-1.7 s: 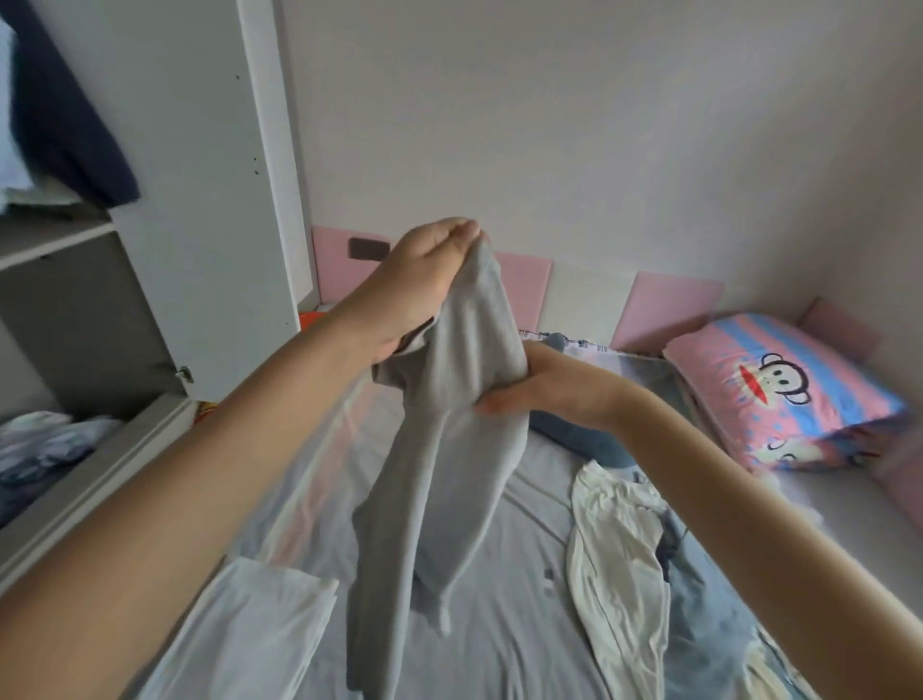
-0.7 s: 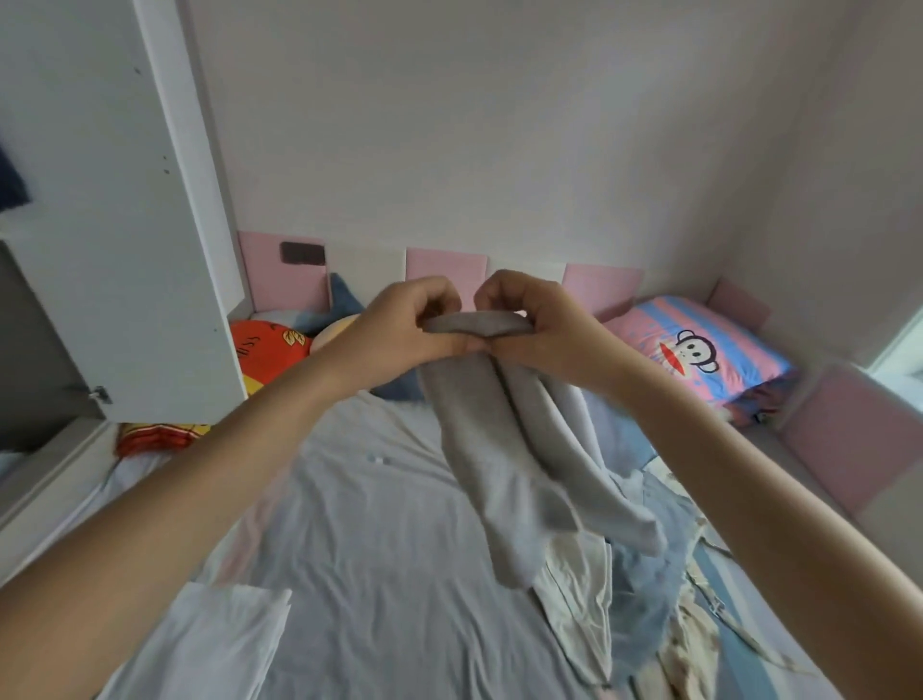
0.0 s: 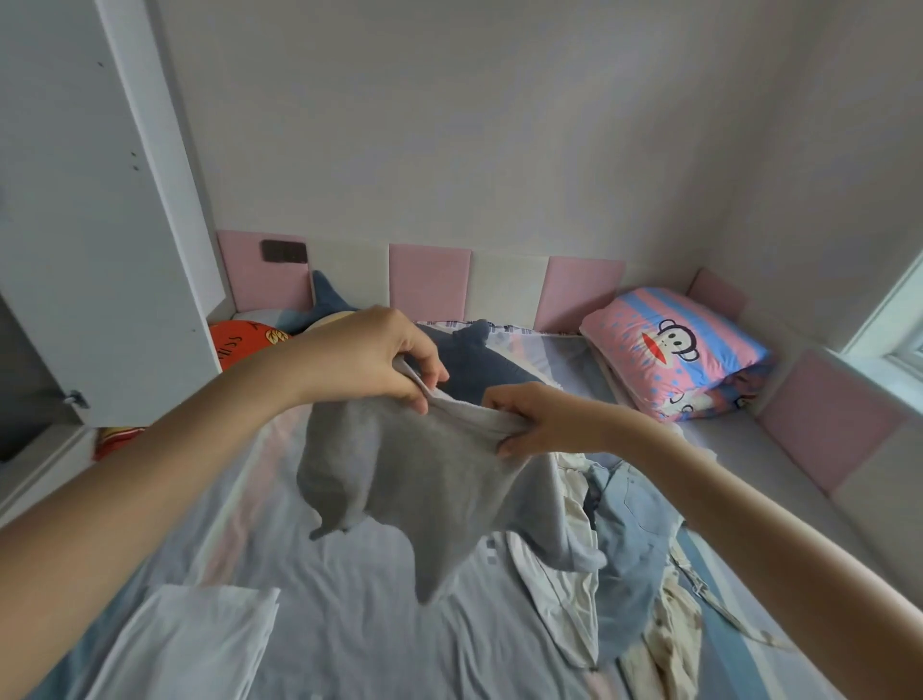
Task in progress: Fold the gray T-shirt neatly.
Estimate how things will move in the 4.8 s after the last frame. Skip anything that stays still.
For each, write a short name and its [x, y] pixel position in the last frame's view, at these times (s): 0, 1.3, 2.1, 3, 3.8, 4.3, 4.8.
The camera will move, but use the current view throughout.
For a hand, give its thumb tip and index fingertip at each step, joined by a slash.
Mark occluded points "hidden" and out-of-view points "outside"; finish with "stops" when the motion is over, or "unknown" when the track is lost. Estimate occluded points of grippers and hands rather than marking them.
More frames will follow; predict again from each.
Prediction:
gray T-shirt with yellow lettering: [440, 469] [448, 465] [441, 470] [397, 547] [388, 650] [398, 683] [401, 631]
left hand: [434, 411]/[437, 393] [359, 362]/[346, 351] [295, 339]/[304, 307] [273, 464]/[286, 453] outside [340, 608]/[321, 604] [354, 544]/[349, 535]
right hand: [499, 455]/[492, 433] [597, 399]/[602, 396] [586, 385]/[596, 367] [557, 487]/[549, 485] outside [469, 615]/[480, 613] [476, 548]/[476, 546]

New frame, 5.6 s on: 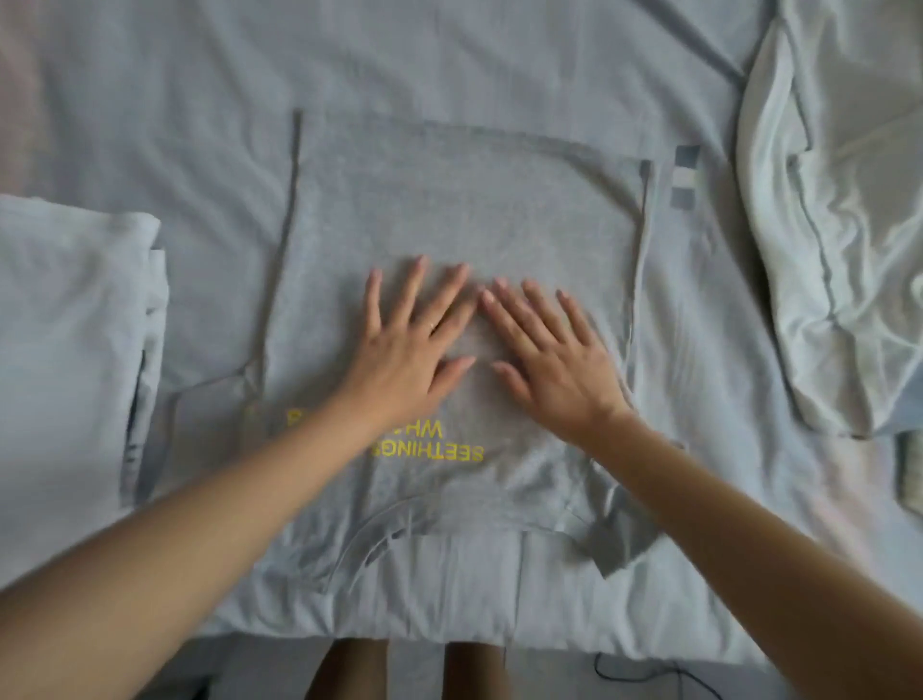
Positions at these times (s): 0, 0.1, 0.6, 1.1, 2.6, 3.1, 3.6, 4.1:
gray T-shirt with yellow lettering: [459, 325] [464, 324] [448, 328] [447, 342] [445, 346] [446, 332] [451, 319] [455, 318]
left hand: [464, 344]/[464, 274] [422, 415]/[425, 349] [478, 566]/[471, 553] [562, 479]/[547, 441] [486, 467]/[484, 420] [486, 401]/[445, 367] [459, 375]/[461, 364] [529, 461]/[468, 348]
right hand: [507, 345]/[509, 283] [563, 390]/[576, 333] [656, 470]/[676, 478] [603, 410]/[557, 352] [578, 371]/[566, 341] [531, 430]/[545, 368] [519, 452]/[572, 373] [525, 433]/[556, 343]

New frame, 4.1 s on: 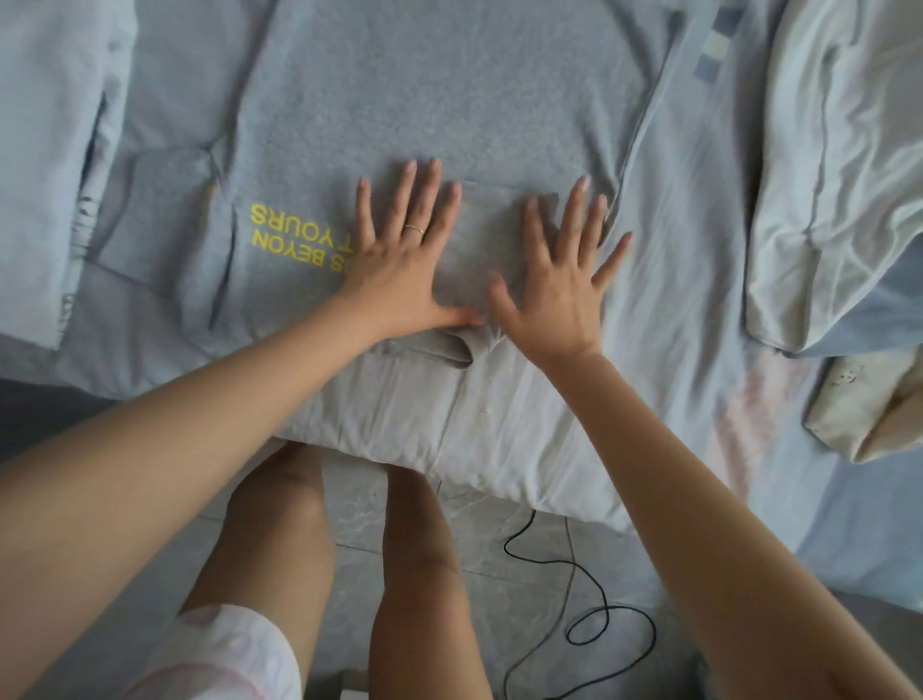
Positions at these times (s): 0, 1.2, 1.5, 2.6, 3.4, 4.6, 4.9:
gray T-shirt with yellow lettering: [440, 137] [372, 111] [411, 119] [434, 139] [433, 135] [438, 156] [422, 194]
left hand: [482, 306]/[447, 181] [105, 179]/[134, 185] [241, 201]/[281, 180] [307, 159]/[319, 143] [322, 164]/[326, 146] [252, 330]/[322, 311] [246, 331]/[282, 349]
right hand: [484, 277]/[536, 193] [259, 294]/[267, 221] [377, 333]/[402, 289] [363, 248]/[388, 248] [367, 235]/[392, 232] [478, 342]/[457, 289] [463, 381]/[424, 356]

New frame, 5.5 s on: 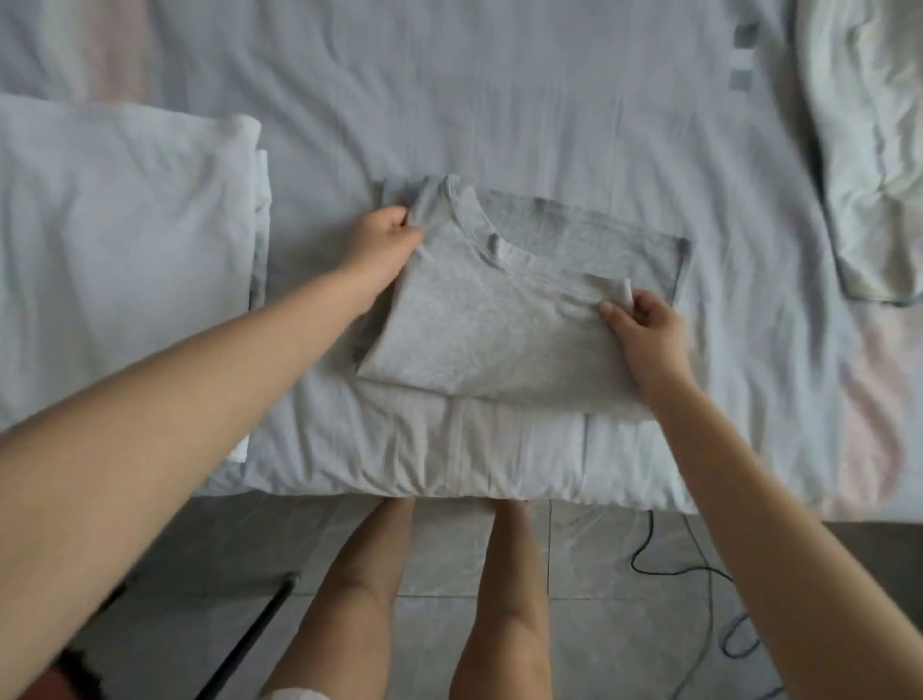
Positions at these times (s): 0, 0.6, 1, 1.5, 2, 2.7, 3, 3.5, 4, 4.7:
gray T-shirt with yellow lettering: [519, 303] [525, 309] [520, 309] [498, 299] [458, 288] [436, 300] [278, 287] [159, 311] [157, 312] [168, 314]
left hand: [427, 232]/[418, 243] [423, 306]/[393, 338] [382, 342]/[358, 310] [423, 359]/[437, 311] [391, 340]/[383, 342] [384, 371]/[357, 386] [121, 325]/[104, 344] [32, 378]/[11, 391] [19, 383]/[19, 403] [106, 390]/[99, 427]
right hand: [604, 304]/[605, 302] [641, 348]/[636, 365] [621, 374]/[642, 373] [576, 336]/[598, 285] [493, 321]/[506, 284] [436, 317]/[477, 289] [292, 264]/[313, 218] [178, 284]/[237, 220] [62, 207]/[69, 209] [110, 225]/[161, 208]

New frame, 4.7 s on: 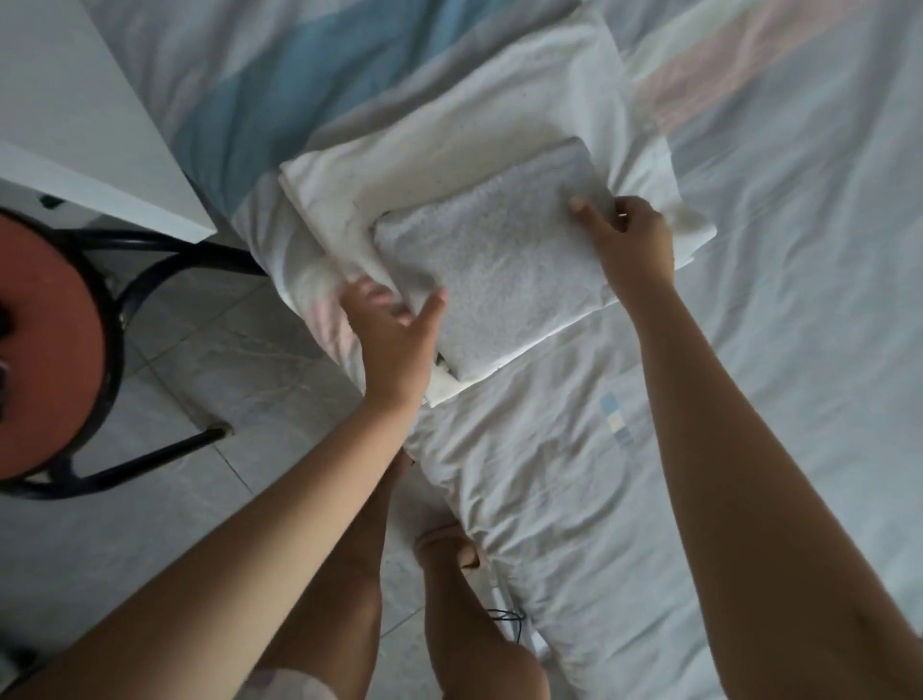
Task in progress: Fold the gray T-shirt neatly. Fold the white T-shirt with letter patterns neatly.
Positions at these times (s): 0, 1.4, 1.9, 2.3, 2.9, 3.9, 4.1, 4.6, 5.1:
gray T-shirt with yellow lettering: [498, 257] [479, 265] [479, 252] [485, 256] [564, 269] stops
left hand: [446, 286]/[387, 283] [436, 370]/[416, 373] [464, 306]/[435, 220] [466, 357]/[451, 281] [687, 642]/[725, 514] outside/[843, 696] outside unknown
right hand: [579, 197]/[598, 212] [573, 218]/[581, 231] [492, 243]/[495, 184] [529, 306]/[539, 248] [756, 649]/[802, 619] outside outside outside unknown

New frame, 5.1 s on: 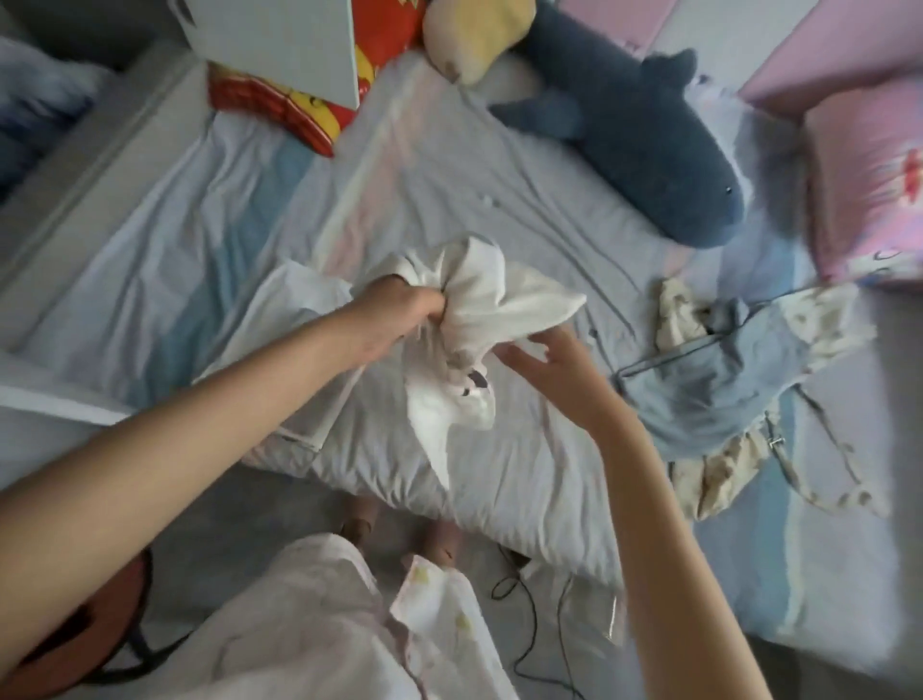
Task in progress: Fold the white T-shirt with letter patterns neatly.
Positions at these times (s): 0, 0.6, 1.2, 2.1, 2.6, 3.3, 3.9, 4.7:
white T-shirt with black letter R: [464, 325] [530, 173] [751, 97] [533, 87] [585, 196] [547, 187] [574, 211] [660, 138]
left hand: [446, 315]/[460, 308] outside outside unknown
right hand: [491, 343]/[504, 320] outside unknown

